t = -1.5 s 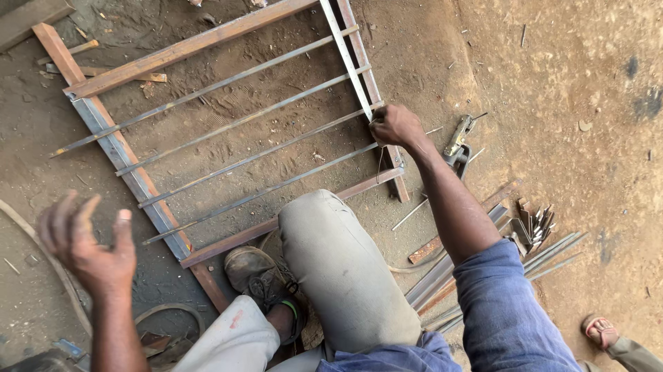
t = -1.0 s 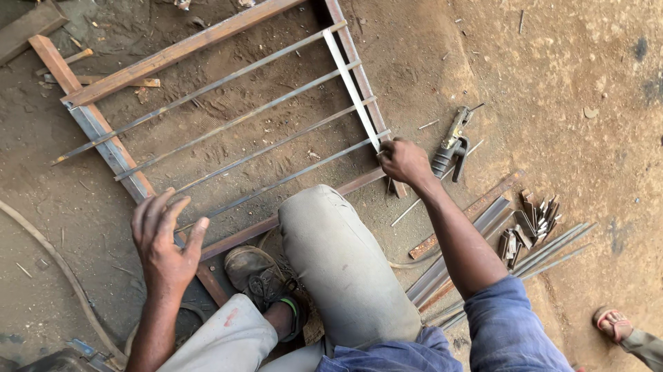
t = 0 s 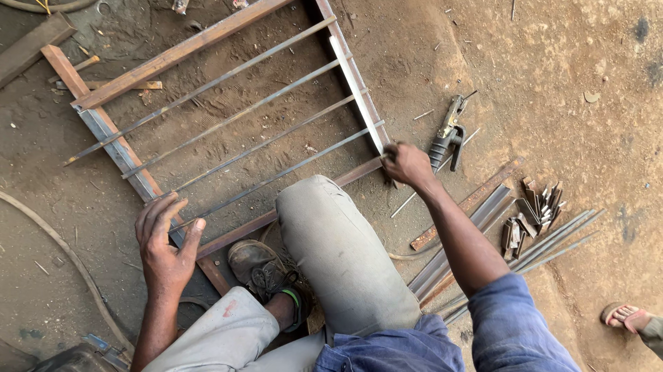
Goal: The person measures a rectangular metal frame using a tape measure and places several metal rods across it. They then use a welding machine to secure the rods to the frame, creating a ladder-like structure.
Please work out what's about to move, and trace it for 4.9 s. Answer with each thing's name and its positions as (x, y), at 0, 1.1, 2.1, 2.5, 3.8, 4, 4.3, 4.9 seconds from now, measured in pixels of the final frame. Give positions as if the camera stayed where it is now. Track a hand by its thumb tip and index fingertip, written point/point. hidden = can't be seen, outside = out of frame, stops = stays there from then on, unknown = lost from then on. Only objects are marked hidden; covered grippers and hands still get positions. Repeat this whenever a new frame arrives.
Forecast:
white tape measure: (390, 157) (391, 171) (407, 198) (412, 217) (404, 207) (394, 201) (387, 192) (387, 192)
welding electrode holder with cable: (448, 134) (448, 134) (448, 134) (448, 134) (448, 134) (448, 134) (432, 120) (441, 111)
left hand: (203, 221)/(183, 202) (203, 220)/(184, 200) (199, 218)/(181, 199) (195, 217)/(177, 197) (147, 220)/(135, 203) (71, 234)/(57, 221) (93, 246)/(74, 229) (239, 157)/(220, 133)
right hand: (387, 155)/(386, 154) (393, 170)/(391, 166) (408, 196)/(406, 195) (415, 211)/(411, 213) (398, 212)/(396, 198) (388, 209)/(386, 195) (404, 146)/(420, 133) (424, 137)/(443, 129)

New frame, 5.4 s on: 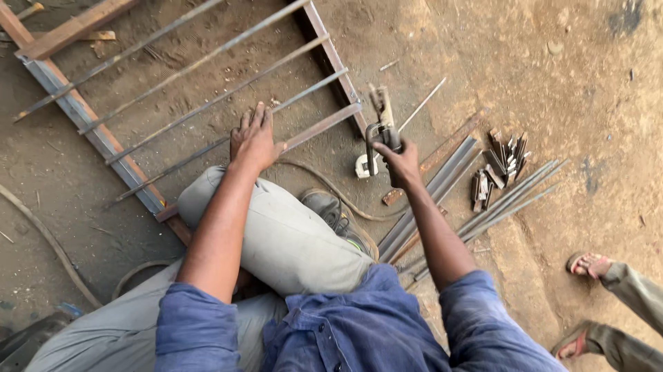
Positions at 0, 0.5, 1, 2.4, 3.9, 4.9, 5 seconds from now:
welding electrode holder with cable: (387, 129) (372, 124) (374, 117) (375, 116) (157, 115) (72, 191) (71, 189)
left hand: (284, 148)/(265, 107) (280, 158)/(262, 120) (280, 161)/(259, 123) (224, 134)/(205, 116) (224, 170)/(179, 146) (209, 168)/(196, 147) (204, 166)/(199, 150)
right hand: (375, 145)/(385, 141) (364, 141)/(381, 138) (367, 134)/(385, 129) (365, 131)/(383, 126) (229, 84)/(228, 43) (168, 164)/(156, 137) (167, 165)/(155, 137)

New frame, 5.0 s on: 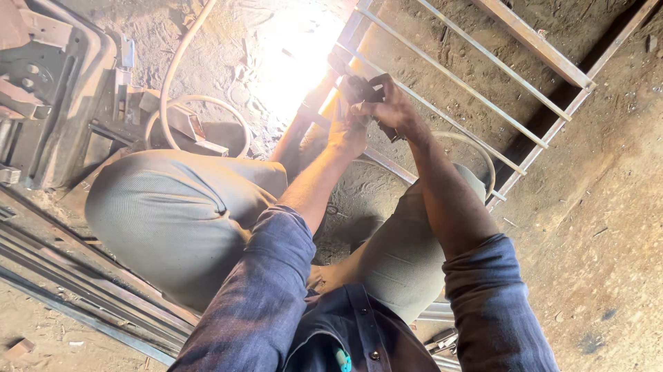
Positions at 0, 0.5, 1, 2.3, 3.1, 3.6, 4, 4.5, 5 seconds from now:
welding electrode holder with cable: (362, 91) (361, 92) (358, 90) (359, 69) (362, 71) (405, 56) (506, 149) (473, 162) (476, 162)
left hand: (358, 129)/(366, 114) (360, 124)/(366, 111) (357, 131)/(362, 113) (396, 125)/(390, 93) (398, 134)/(389, 92) (397, 140)/(395, 101) (397, 145)/(386, 110) (387, 146)/(396, 99) (386, 145)/(395, 100)
right hand: (359, 110)/(372, 83) (357, 112)/(369, 86) (355, 113)/(368, 81) (357, 85)/(375, 63) (355, 89)/(376, 62) (396, 78)/(415, 49) (533, 148)/(519, 140) (492, 156)/(474, 148) (500, 152)/(478, 147)

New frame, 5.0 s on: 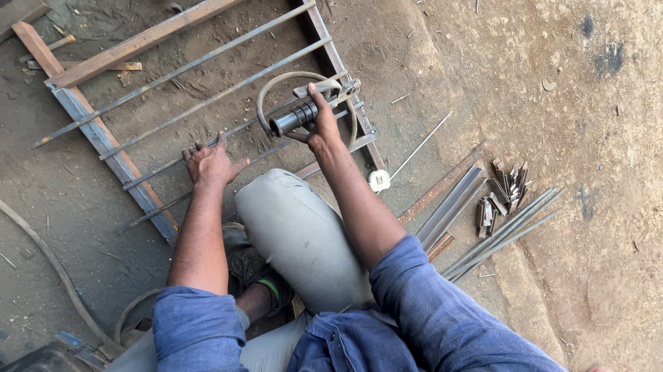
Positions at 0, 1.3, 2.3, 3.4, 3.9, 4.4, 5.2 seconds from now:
welding electrode holder with cable: (312, 109) (554, 87) (325, 123) (323, 123) (328, 118) (331, 98) (326, 93)
left hand: (248, 164)/(220, 129) (243, 157)/(220, 131) (251, 156)/(231, 115) (247, 153)/(228, 112) (245, 152)/(223, 119) (225, 135)/(189, 98) (224, 136)/(186, 102)
right hand: (311, 87)/(304, 96) (484, 121)/(549, 84) (315, 122)/(325, 119) (312, 121)/(317, 117) (316, 119)/(336, 113) (318, 96)/(339, 99) (315, 89)/(339, 91)

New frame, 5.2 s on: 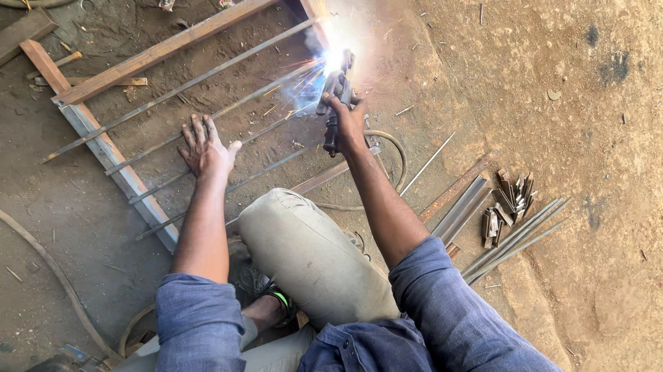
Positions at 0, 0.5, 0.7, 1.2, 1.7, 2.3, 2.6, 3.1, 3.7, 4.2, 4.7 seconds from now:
welding electrode holder with cable: (338, 100) (337, 101) (337, 99) (391, 91) (519, 26) (151, 94) (146, 130) (138, 135) (138, 138) (100, 135) (357, 1)
left hand: (240, 146)/(204, 115) (241, 147)/(205, 117) (241, 146)/(205, 115) (241, 140)/(206, 108) (242, 137)/(202, 108) (229, 141)/(199, 118) (224, 141)/(196, 124) (229, 139)/(196, 124) (153, 141)/(187, 126) (223, 136)/(191, 119) (229, 143)/(188, 118)
right hand: (326, 97)/(350, 98) (325, 99)/(351, 99) (325, 96)/(351, 96) (380, 97)/(403, 93) (615, 49)/(511, 28) (175, 111)/(160, 79) (159, 139)/(155, 118) (154, 145)/(154, 129) (159, 148)/(149, 119) (162, 151)/(114, 111) (372, 57)/outside

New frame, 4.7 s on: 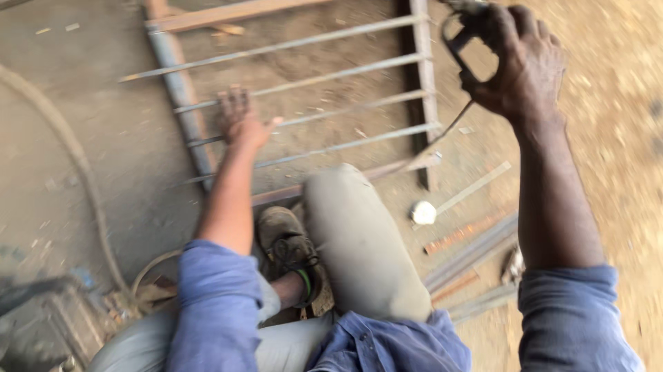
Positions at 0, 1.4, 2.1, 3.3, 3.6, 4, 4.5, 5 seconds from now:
welding electrode holder with cable: (482, 23) (502, 98) (502, 98) (517, 135) (542, 181) (524, 203) (440, 237) (431, 207)
long welding electrode: (463, 193) (437, 189) hidden (105, 148) (93, 152) (122, 155) (302, 175) (276, 169)
left hand: (280, 123)/(246, 87) (314, 85)/(274, 32) (410, 155)/(382, 87) (132, 128)/(121, 125) (116, 117)/(119, 126) (184, 110)/(166, 115) (370, 194)/(349, 180) (362, 179)/(336, 170)
right hand: (469, 79)/(497, 9) (438, 189)/(454, 190) (453, 146)/(453, 143) (512, 134)/(507, 138) (532, 197)/(523, 178) (543, 208)/(509, 189) (449, 269)/(425, 231) (420, 237)/(422, 216)

